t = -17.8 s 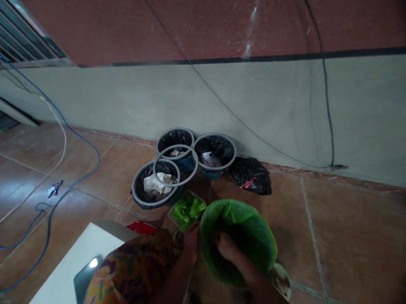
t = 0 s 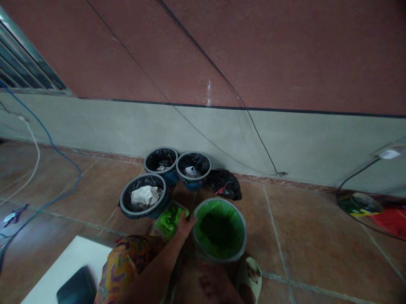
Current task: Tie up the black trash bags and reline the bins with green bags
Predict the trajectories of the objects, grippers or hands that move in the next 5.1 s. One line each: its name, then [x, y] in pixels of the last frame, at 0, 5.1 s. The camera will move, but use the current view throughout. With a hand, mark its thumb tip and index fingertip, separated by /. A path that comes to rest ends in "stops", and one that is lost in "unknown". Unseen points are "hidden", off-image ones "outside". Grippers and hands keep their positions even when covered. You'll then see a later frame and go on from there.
blue plastic bin: [219, 232] [240, 183]
gray bin rim ring: [219, 230] [241, 177]
blue bin with black liner: [193, 170] [205, 254]
left hand: [196, 220]/[189, 211] [178, 247]/[174, 235]
right hand: [204, 263]/[203, 271] [233, 252]/[234, 253]

